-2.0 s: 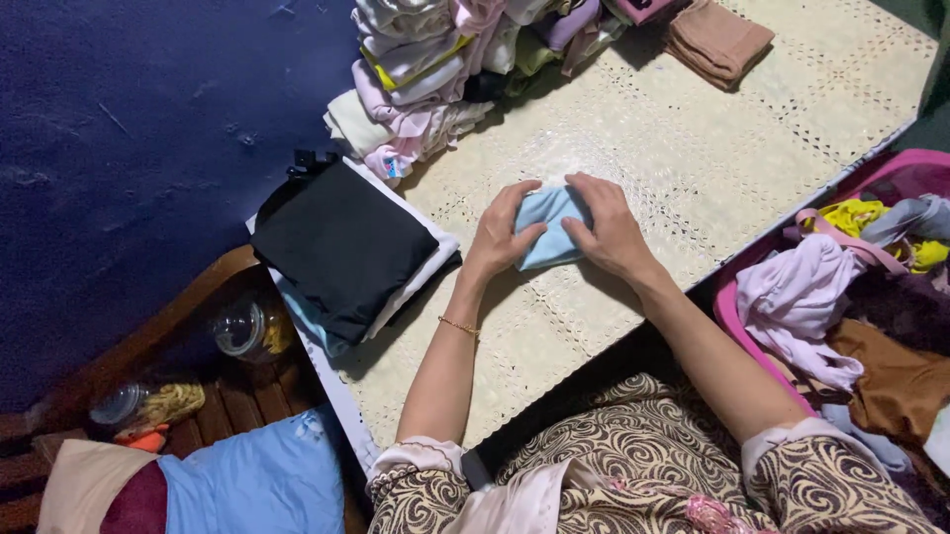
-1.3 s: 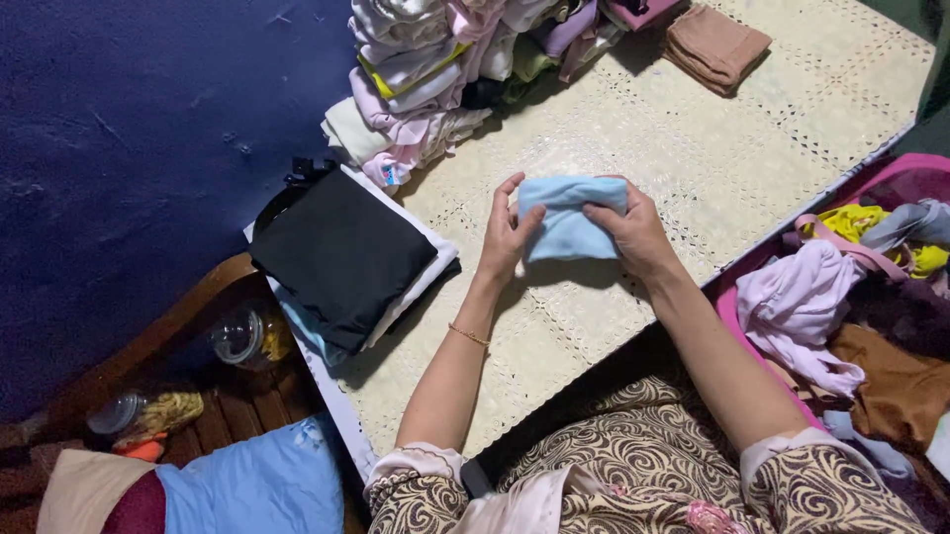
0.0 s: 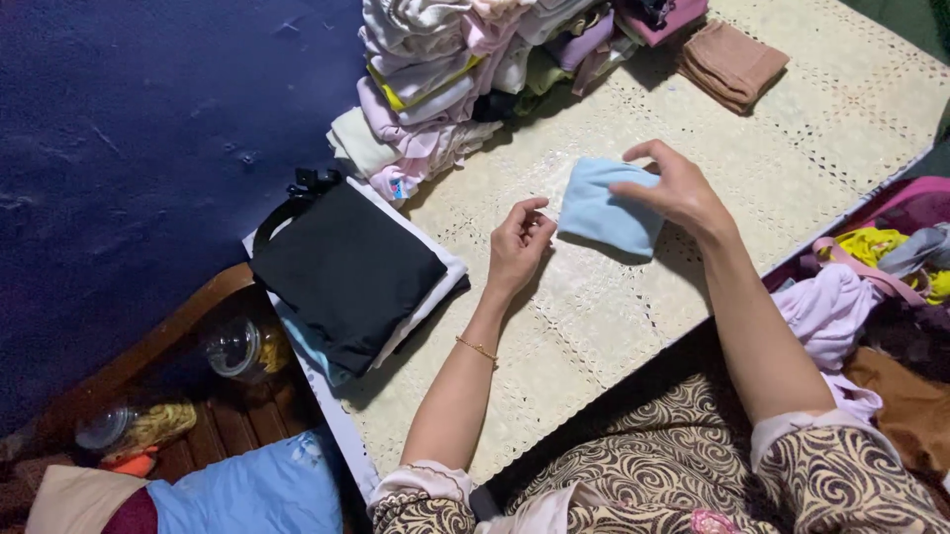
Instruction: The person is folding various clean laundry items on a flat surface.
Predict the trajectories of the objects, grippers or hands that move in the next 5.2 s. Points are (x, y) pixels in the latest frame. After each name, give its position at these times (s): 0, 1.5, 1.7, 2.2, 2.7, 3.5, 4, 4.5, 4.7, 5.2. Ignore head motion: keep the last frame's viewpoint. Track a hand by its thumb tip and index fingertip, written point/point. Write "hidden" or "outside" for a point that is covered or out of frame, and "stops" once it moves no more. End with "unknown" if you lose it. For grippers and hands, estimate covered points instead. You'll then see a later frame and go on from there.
light blue folded cloth: (610, 206) (689, 113) (683, 117) (857, 118) (872, 116) (864, 125) stops
pale pink tank top: (824, 314) (824, 314) (824, 314) (824, 314) (824, 314) (947, 257) (645, 197) (601, 193) (596, 188) (597, 182)
left hand: (552, 224)/(547, 205) (553, 228)/(552, 213) (554, 229)/(553, 215) (550, 228)/(550, 217) (549, 222)/(548, 213) (605, 220)/(612, 208) (608, 239)/(608, 193) (538, 192)/(524, 171) (534, 185)/(509, 169) (591, 213)/(588, 211)
right hand: (615, 187)/(628, 158) (708, 120)/(749, 94) (694, 128)/(731, 110) (883, 127)/(937, 91) (833, 173)/(860, 132) outside (689, 120)/(687, 117) (683, 154)/(681, 144) (668, 157)/(677, 134) (675, 149)/(677, 146)

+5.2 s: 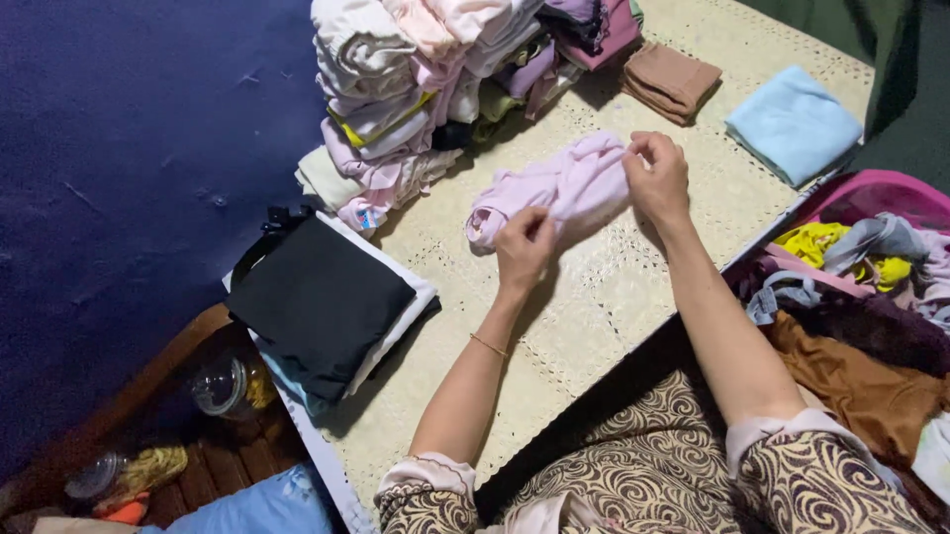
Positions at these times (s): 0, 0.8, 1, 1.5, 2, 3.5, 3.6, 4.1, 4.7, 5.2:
pale pink tank top: (558, 190) (569, 252) (567, 256) (577, 232) (579, 230) (564, 195) (571, 217) (577, 222) (578, 221) (547, 228)
left hand: (554, 219)/(553, 218) (526, 241)/(538, 239) (515, 209)/(509, 208) (497, 197)/(463, 185) (520, 203)/(519, 206) (479, 253)/(480, 243) (482, 274)/(485, 265) (573, 224)/(561, 187) (531, 208)/(510, 184) (489, 213)/(467, 215)
right hand: (628, 154)/(629, 151) (676, 136)/(654, 141) (613, 168)/(608, 161) (632, 148)/(640, 144) (653, 138)/(658, 134) (658, 205)/(656, 198) (670, 217)/(670, 212) (568, 216)/(565, 179) (639, 213)/(682, 186) (594, 207)/(602, 203)

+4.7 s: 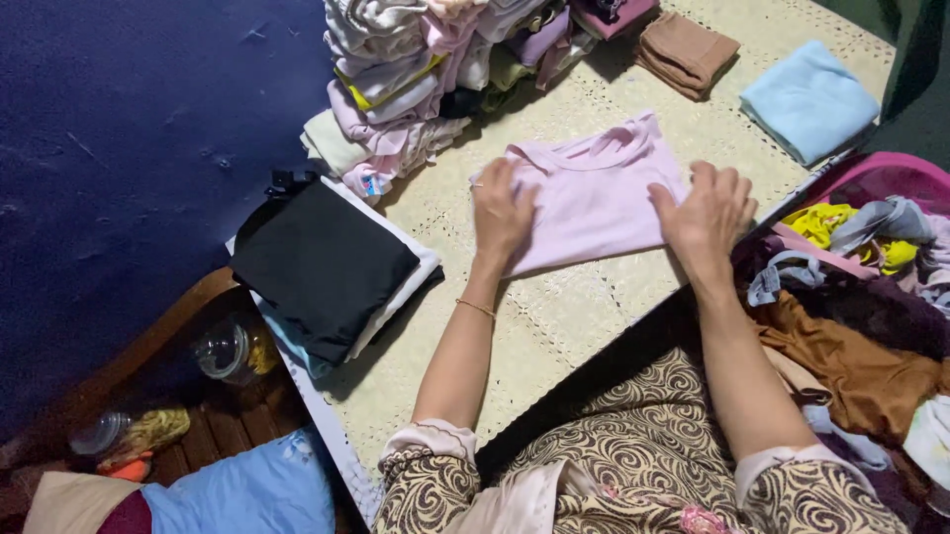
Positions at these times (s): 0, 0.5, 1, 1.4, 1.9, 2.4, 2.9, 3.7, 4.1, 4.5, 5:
pale pink tank top: (586, 200) (555, 207) (543, 209) (547, 214) (565, 216) (568, 205) (563, 165) (548, 178) (560, 165) (770, 117) (814, 80)
left hand: (538, 187)/(517, 162) (494, 192)/(472, 193) (494, 180)/(481, 189) (498, 174)/(494, 181) (562, 204)/(568, 188) (589, 260)/(559, 159) (549, 189)/(533, 150) (534, 183)/(517, 162) (713, 284)/(721, 288) (801, 533)/outside (726, 291)/(730, 288)
right hand: (649, 195)/(694, 169) (602, 188)/(611, 184) (570, 185)/(588, 196) (552, 195)/(544, 183) (585, 185)/(565, 169) (598, 229)/(565, 184) (573, 169)/(582, 151) (547, 219)/(544, 159) (582, 189)/(576, 147) (790, 113)/(815, 102) (751, 115)/(817, 58)

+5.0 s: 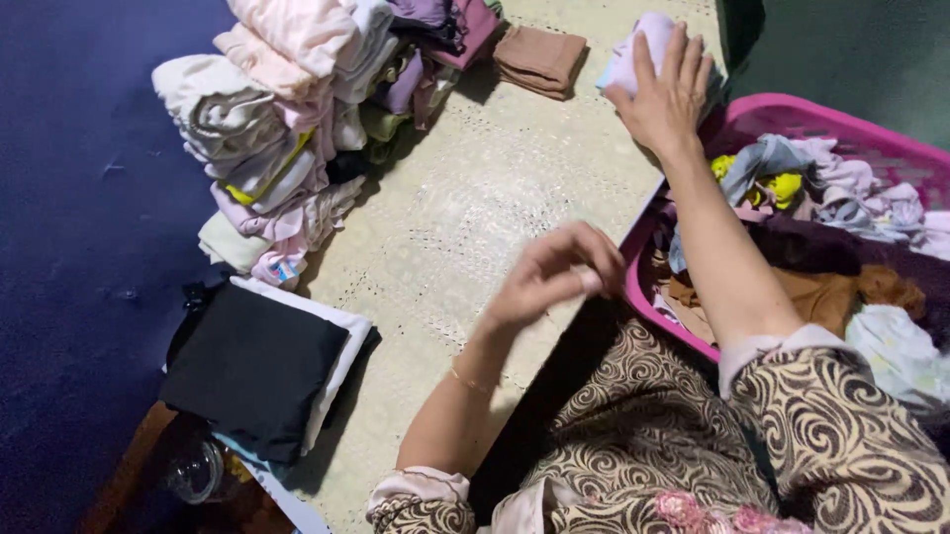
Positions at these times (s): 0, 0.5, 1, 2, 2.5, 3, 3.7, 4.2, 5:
rust brown shorts: (828, 297) (828, 297) (828, 297) (747, 300) (772, 192) (557, 242) (530, 219) (529, 223) (542, 214)
bright yellow garment: (772, 187) (772, 187) (710, 213) (837, 184) stops
white garment with yellow spots: (895, 352) (895, 352) (895, 352) (895, 352) (895, 352) (895, 352) (744, 259) (767, 272) (767, 272)
left hand: (599, 280)/(604, 275) (554, 227)/(534, 186) (551, 225)/(533, 188) (551, 226)/(533, 188) (572, 235)/(561, 207) (550, 225)/(572, 203) (434, 203)/(449, 199) (509, 237)/(494, 212) (417, 210)/(420, 191)
right hand: (605, 95)/(639, 32) (636, 96)/(681, 25) (669, 252)/(688, 199) (724, 259)/(738, 242) (787, 177)/(790, 160) (560, 257)/(569, 214) (780, 220)/(796, 186) (651, 230)/(668, 189) (662, 177)/(633, 163)

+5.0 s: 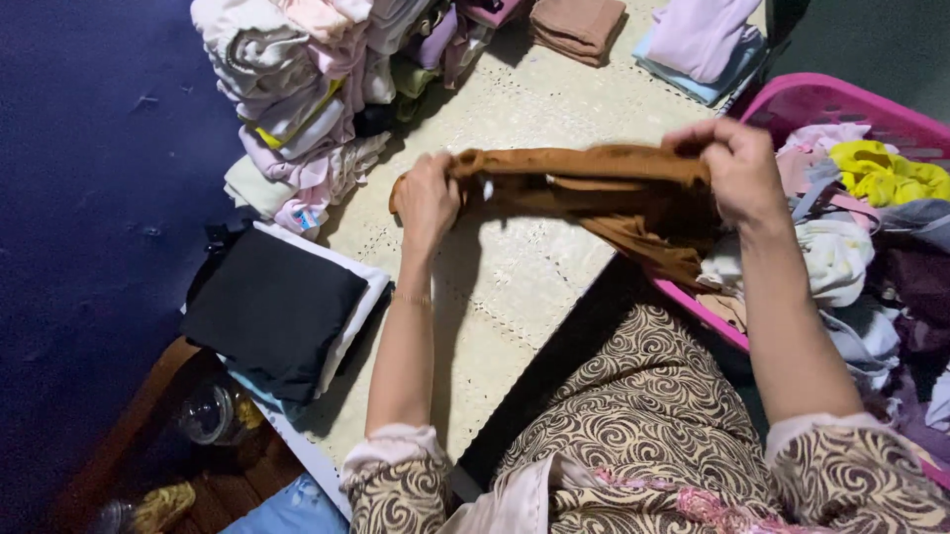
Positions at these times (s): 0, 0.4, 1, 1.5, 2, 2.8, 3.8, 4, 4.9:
rust brown shorts: (579, 185) (558, 45) (523, 203) (530, 205) (513, 204) (459, 219) (452, 217) (475, 214) (515, 205)
left hand: (448, 178)/(453, 159) (394, 78)/(398, 5) (402, 228)/(396, 221) (457, 253)/(417, 261) (389, 227)/(371, 209) (296, 257)/(260, 226) (263, 252)/(250, 249) (244, 230)/(228, 223) (445, 320)/(435, 246)
right hand: (703, 159)/(675, 141) (728, 87)/(708, 39) (613, 186)/(607, 178) (595, 155)/(600, 147) (542, 165)/(536, 139) (460, 178)/(456, 174) (639, 128)/(612, 97) (679, 91)/(656, 70) (648, 174)/(683, 150)

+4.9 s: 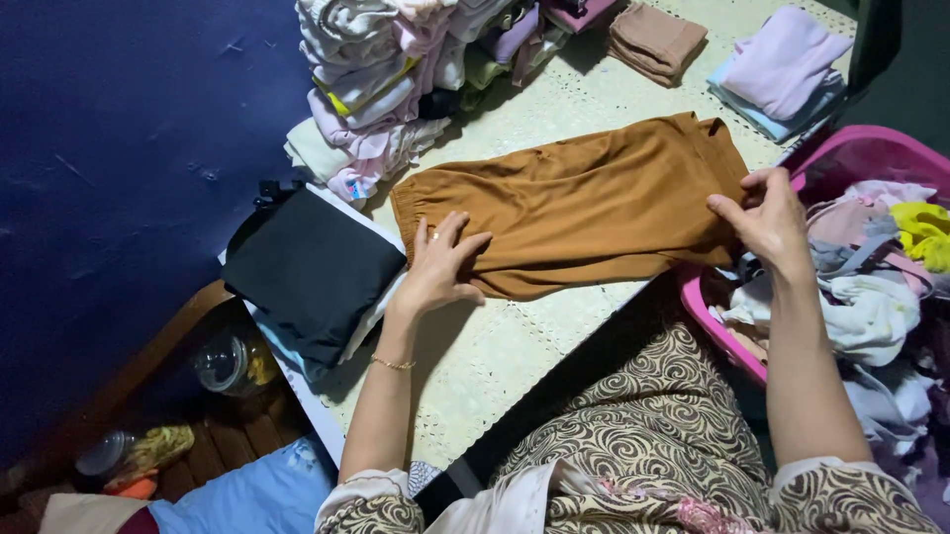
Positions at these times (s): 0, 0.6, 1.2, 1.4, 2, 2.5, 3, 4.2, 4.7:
rust brown shorts: (576, 208) (585, 211) (570, 185) (579, 186) (604, 189) (548, 202) (546, 195) (517, 194) (518, 194)
left hand: (485, 309)/(488, 235) (461, 278)/(473, 248) (416, 194)/(404, 182) (412, 183)/(405, 166) (583, 187)/(610, 179) (595, 228)/(594, 167) (589, 235)/(572, 195) (490, 186)/(475, 175) (502, 182)/(498, 153)
right hand: (714, 200)/(756, 182) (730, 224)/(734, 180) (759, 140)/(755, 120) (735, 150)/(752, 131) (725, 148)/(743, 135) (614, 167)/(633, 152) (627, 183)/(660, 155) (520, 245)/(520, 195) (508, 249)/(508, 192)

